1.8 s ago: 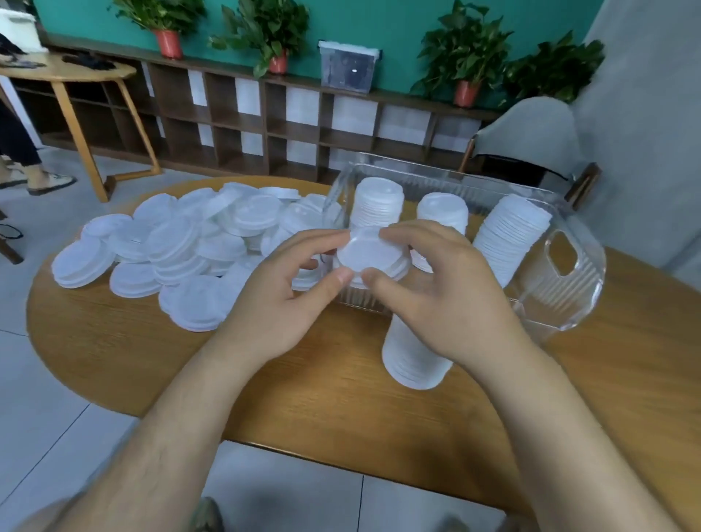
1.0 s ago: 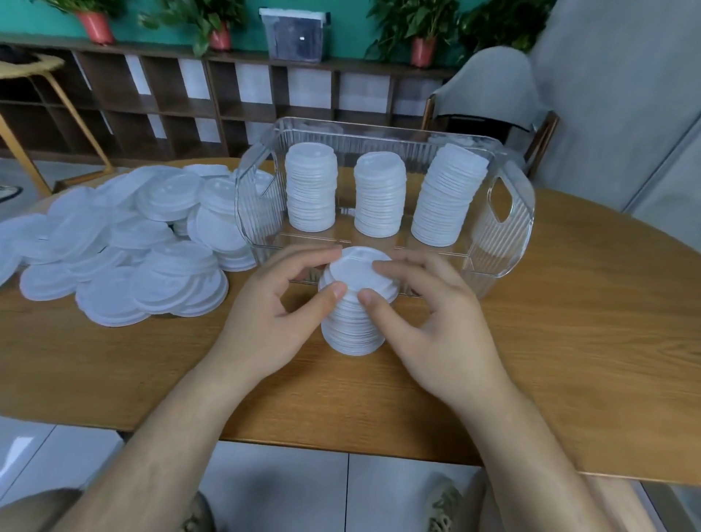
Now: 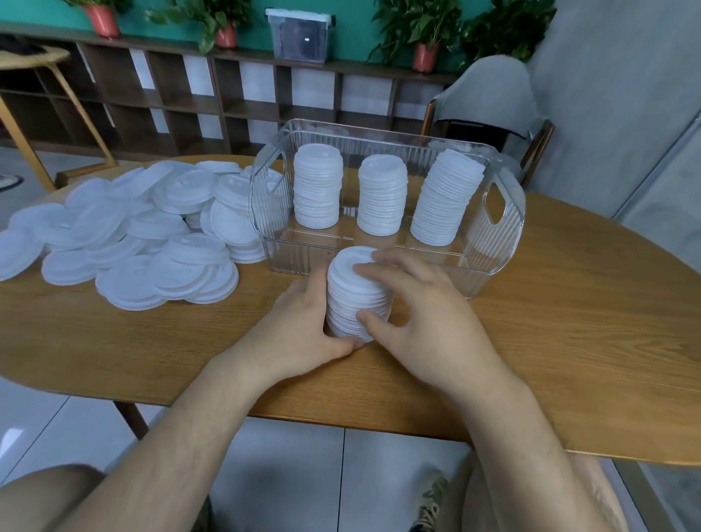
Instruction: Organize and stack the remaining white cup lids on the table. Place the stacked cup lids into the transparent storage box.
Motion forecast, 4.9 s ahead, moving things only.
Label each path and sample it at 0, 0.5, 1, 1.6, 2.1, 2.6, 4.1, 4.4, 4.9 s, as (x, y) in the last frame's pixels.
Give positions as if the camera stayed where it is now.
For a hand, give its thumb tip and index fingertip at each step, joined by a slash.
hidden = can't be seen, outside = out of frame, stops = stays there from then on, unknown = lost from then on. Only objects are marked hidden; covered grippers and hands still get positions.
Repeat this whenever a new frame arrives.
tall stack of white cup lids: (357, 296) (364, 235) (343, 202) (341, 222) (344, 224) (319, 222) (306, 226) stops
small bunch of white cup lids: (196, 249) (196, 249) (196, 249) (196, 249) (196, 249) (196, 249) (202, 253) (200, 248) (276, 290)
left hand: (367, 344)/(348, 255) (379, 283)/(347, 213) (361, 235)/(335, 188) (343, 237)/(326, 178) (326, 226)/(340, 194) (311, 223)/(315, 189) (180, 268)/(169, 240) (175, 254)/(158, 230) (259, 308)/(244, 281)
right hand: (362, 313)/(358, 267) (377, 255)/(367, 200) (352, 208)/(343, 169) (357, 233)/(341, 196) (357, 245)/(352, 196) (324, 244)/(323, 195) (201, 264)/(216, 241) (196, 261)/(215, 238) (279, 309)/(292, 280)

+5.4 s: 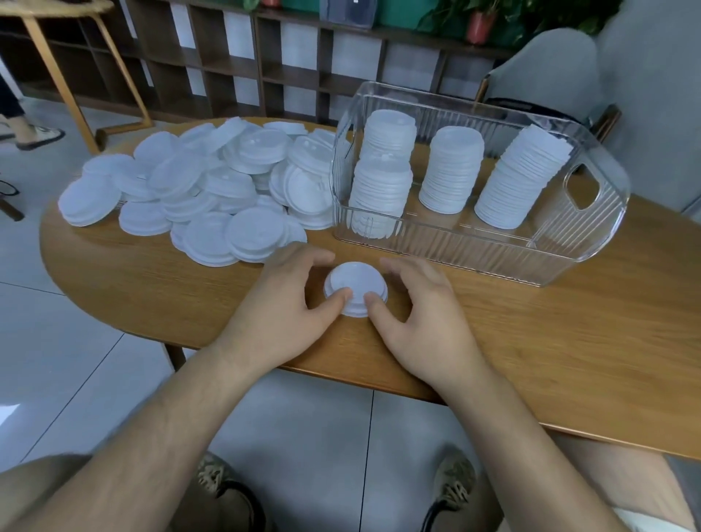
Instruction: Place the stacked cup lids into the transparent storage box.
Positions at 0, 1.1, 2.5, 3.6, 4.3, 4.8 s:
small bunch of white cup lids: (356, 289) (352, 307) (352, 307) (352, 307) (352, 307) hidden
small bunch of white cup lids: (257, 230) (251, 229) (356, 281) (343, 290) (343, 290) hidden
small bunch of white cup lids: (290, 238) (290, 238) (290, 238) (264, 230) (311, 239) (358, 275)
left hand: (345, 291)/(334, 258) (247, 245)/(237, 207) (348, 295)/(345, 258) (274, 256)/(257, 216) (316, 257)/(308, 221) (347, 286)/(343, 254)
right hand: (369, 297)/(379, 263) (259, 248)/(269, 208) (365, 302)/(373, 269) (281, 256)/(300, 249) (332, 261)/(339, 228) (367, 291)/(373, 260)

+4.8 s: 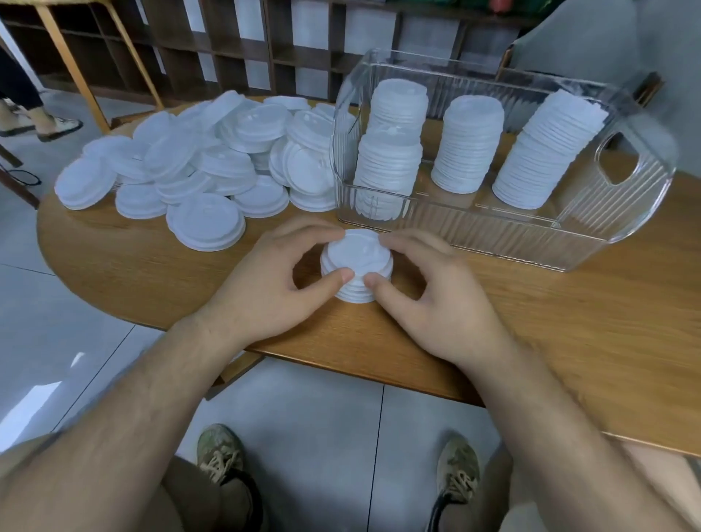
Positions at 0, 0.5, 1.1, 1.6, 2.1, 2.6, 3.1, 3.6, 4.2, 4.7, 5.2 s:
small bunch of white cup lids: (356, 258) (358, 265) (322, 263) (322, 263) (322, 263) (322, 263) hidden hidden hidden hidden hidden
small bunch of white cup lids: (207, 219) (207, 219) (209, 219) (211, 219) (233, 211) (332, 225) (358, 255) (357, 260) stops
small bunch of white cup lids: (221, 109) (221, 109) (221, 109) (221, 109) (221, 109) (221, 109) (221, 109) (221, 109) (224, 100) (226, 94) (217, 87)
left hand: (348, 270)/(345, 236) (351, 279)/(349, 243) (257, 215)/(245, 177) (204, 234)/(184, 202) (227, 221)/(215, 188) (321, 244)/(320, 203) (357, 273)/(347, 234) (352, 280)/(349, 241) (230, 131)/(206, 102) (214, 124)/(206, 104) (211, 123)/(204, 88)
right hand: (369, 276)/(378, 243) (367, 287)/(375, 250) (273, 217)/(275, 185) (203, 239)/(223, 211) (225, 232)/(256, 209) (354, 240)/(359, 209) (373, 276)/(380, 246) (367, 281)/(376, 249) (229, 85)/(238, 63) (204, 108)/(212, 84) (200, 99)/(217, 70)

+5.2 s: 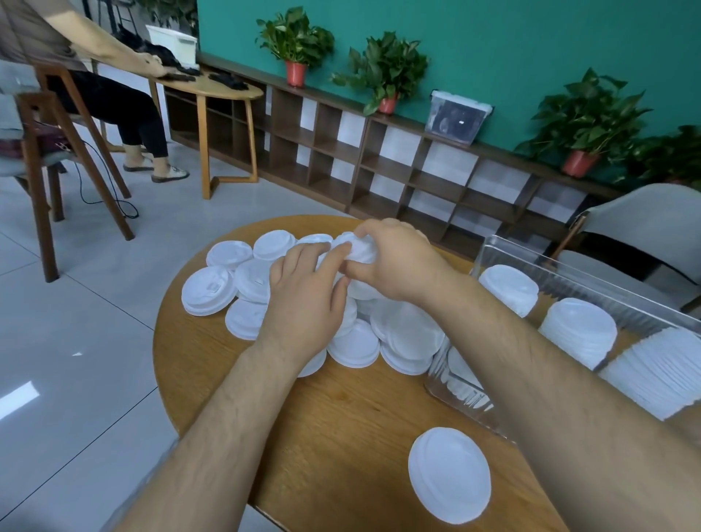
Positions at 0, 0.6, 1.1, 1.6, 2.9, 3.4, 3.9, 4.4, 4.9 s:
small bunch of white cup lids: (354, 249) (447, 352) (476, 463) (459, 472) (440, 475) (440, 475) (440, 475) (440, 475) hidden
small bunch of white cup lids: (296, 292) (296, 292) (296, 292) (296, 292) (296, 292) (296, 292) (291, 286) (343, 303) (482, 444)
left hand: (340, 279)/(343, 247) (414, 370)/(438, 334) (476, 494)/(468, 412) (458, 510)/(457, 434) (430, 418)/(430, 376) (296, 310)/(284, 277) (274, 295)/(272, 283) (324, 315)/(326, 284) (454, 448)/(450, 398)
right hand: (339, 261)/(356, 232) (434, 386)/(454, 325) (479, 509)/(496, 441) (471, 509)/(475, 451) (437, 434)/(443, 382) (318, 312)/(320, 269) (283, 303)/(302, 277) (331, 324)/(358, 271) (484, 462)/(494, 401)

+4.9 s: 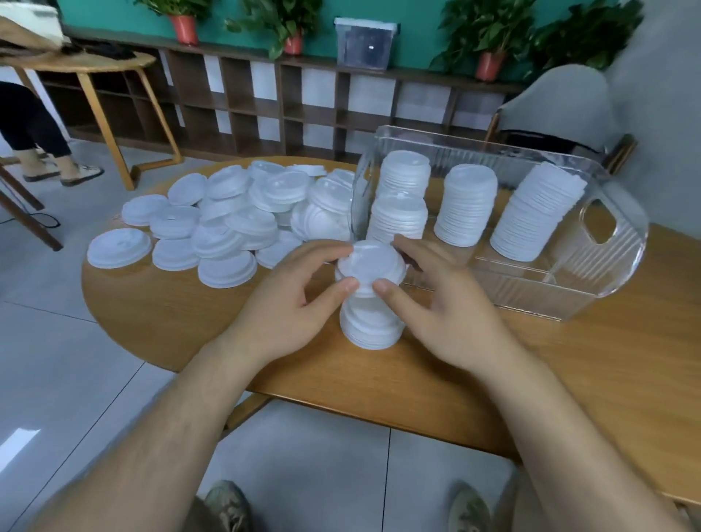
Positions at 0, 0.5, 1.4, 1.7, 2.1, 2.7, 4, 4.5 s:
small bunch of white cup lids: (370, 267) (384, 298) (366, 311) (366, 311) (366, 311) (366, 311) (366, 311) hidden
small bunch of white cup lids: (118, 248) (118, 248) (118, 248) (118, 248) (118, 248) (125, 241) (323, 281) (377, 299)
small bunch of white cup lids: (175, 222) (175, 222) (175, 222) (175, 222) (175, 222) (159, 220) (394, 262) (440, 281)
left hand: (354, 280)/(353, 252) (369, 307)/(368, 277) (348, 288)/(349, 263) (278, 244)/(275, 221) (138, 221)/(121, 207) (141, 236)/(109, 230) (335, 295)/(322, 258) (390, 316)/(376, 273)
right hand: (378, 282)/(388, 244) (388, 317)/(391, 280) (378, 292)/(384, 260) (294, 240)/(295, 213) (145, 211)/(140, 190) (145, 224)/(174, 212) (380, 272)/(398, 240) (427, 294)/(440, 267)

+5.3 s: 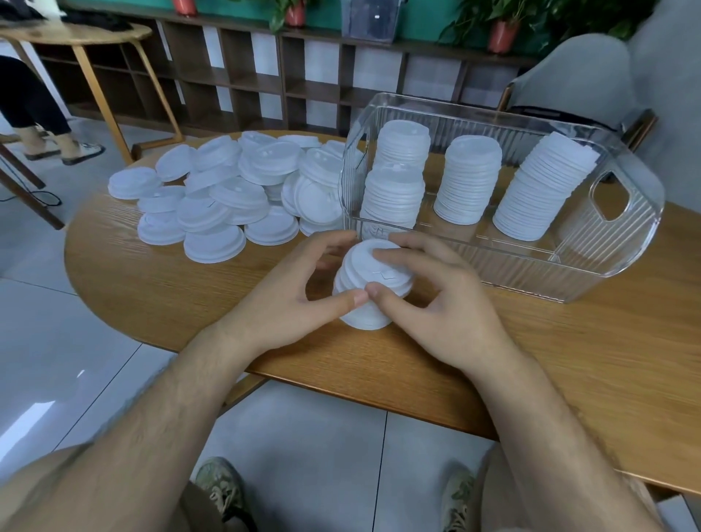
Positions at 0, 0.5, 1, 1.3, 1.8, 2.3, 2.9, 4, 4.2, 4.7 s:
small bunch of white cup lids: (376, 269) (370, 277) (341, 288) (341, 288) (341, 288) (341, 288) (341, 288) hidden hidden hidden
small bunch of white cup lids: (210, 178) (210, 178) (210, 178) (210, 178) (210, 178) (208, 164) (320, 213) (371, 279) (370, 276) (380, 265)
left hand: (365, 296)/(359, 239) (356, 287)/(361, 251) (332, 247)/(333, 220) (252, 217)/(237, 188) (190, 186)/(176, 168) (186, 167)/(182, 153) (300, 228)/(294, 187) (363, 288)/(360, 253) (356, 277)/(353, 242) (234, 224)/(214, 197)
right hand: (373, 288)/(377, 257) (375, 296)/(379, 262) (351, 258)/(352, 227) (259, 217)/(262, 181) (211, 182)/(219, 161) (201, 163)/(222, 148) (314, 233)/(336, 192) (372, 297)/(386, 264) (373, 283)/(387, 248) (241, 212)/(247, 187)

